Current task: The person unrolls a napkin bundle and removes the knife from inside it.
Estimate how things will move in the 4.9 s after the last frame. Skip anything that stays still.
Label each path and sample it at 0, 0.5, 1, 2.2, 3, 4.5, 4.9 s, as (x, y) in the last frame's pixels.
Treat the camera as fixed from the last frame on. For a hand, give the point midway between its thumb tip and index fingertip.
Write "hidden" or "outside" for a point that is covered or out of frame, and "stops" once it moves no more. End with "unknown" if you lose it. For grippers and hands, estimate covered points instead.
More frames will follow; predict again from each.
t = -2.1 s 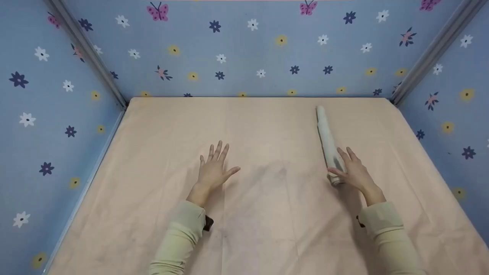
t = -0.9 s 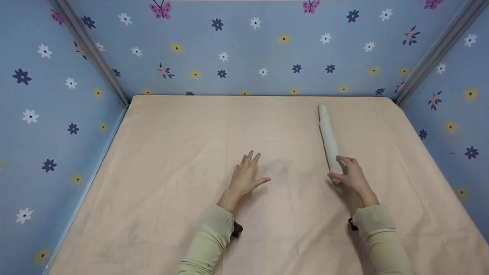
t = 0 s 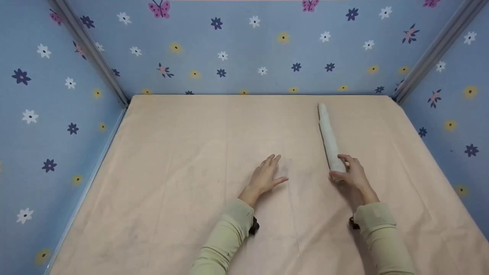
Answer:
left hand: (278, 163) (287, 162) (296, 162) unknown
right hand: (329, 160) (334, 159) (338, 159) (354, 160) (353, 162) (345, 171) (344, 172)

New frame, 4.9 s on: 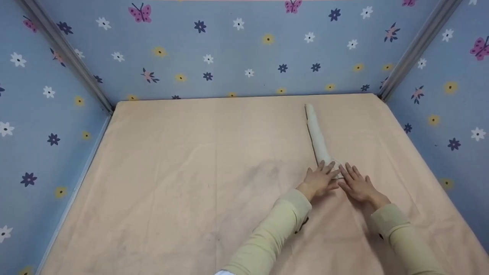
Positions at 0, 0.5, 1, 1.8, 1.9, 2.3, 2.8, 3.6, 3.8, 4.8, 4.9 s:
pale cloth napkin: (319, 144) (318, 145) (315, 146) (311, 148) (310, 147) (311, 148) (310, 148) stops
right hand: (334, 171) (334, 171) (334, 171) (334, 171) (334, 171) (334, 171) (330, 166) (322, 160) stops

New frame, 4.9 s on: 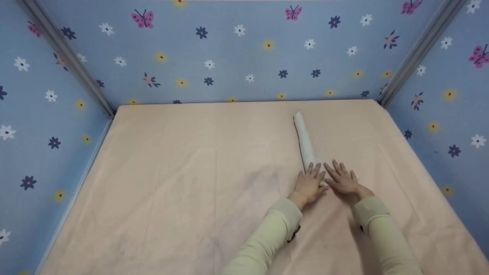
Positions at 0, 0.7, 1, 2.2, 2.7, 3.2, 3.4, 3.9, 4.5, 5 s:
left hand: (321, 176) (318, 176) (316, 175) (309, 175) (305, 176) (301, 175) (299, 175) (297, 175) (295, 176) (299, 174)

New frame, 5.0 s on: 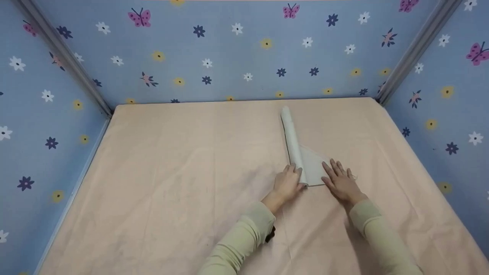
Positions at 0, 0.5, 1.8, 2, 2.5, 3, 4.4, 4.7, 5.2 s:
left hand: (297, 172) (302, 171) (305, 175) (303, 175) (300, 175) (298, 174) (292, 173) (289, 172) (285, 172)

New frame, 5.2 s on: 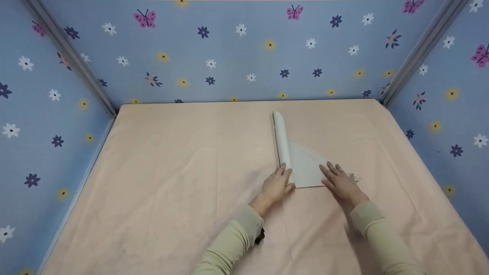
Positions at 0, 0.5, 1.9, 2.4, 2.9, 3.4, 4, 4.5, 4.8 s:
left hand: (287, 173) (282, 173) (287, 164) stops

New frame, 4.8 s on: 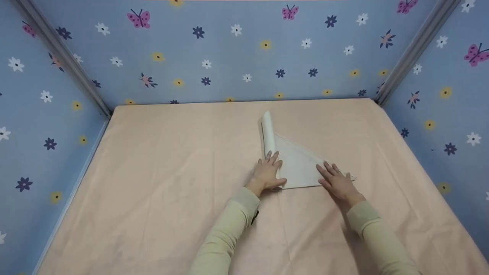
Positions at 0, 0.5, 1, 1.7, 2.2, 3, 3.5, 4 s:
left hand: (279, 166) (277, 166) (274, 165) (268, 165) unknown

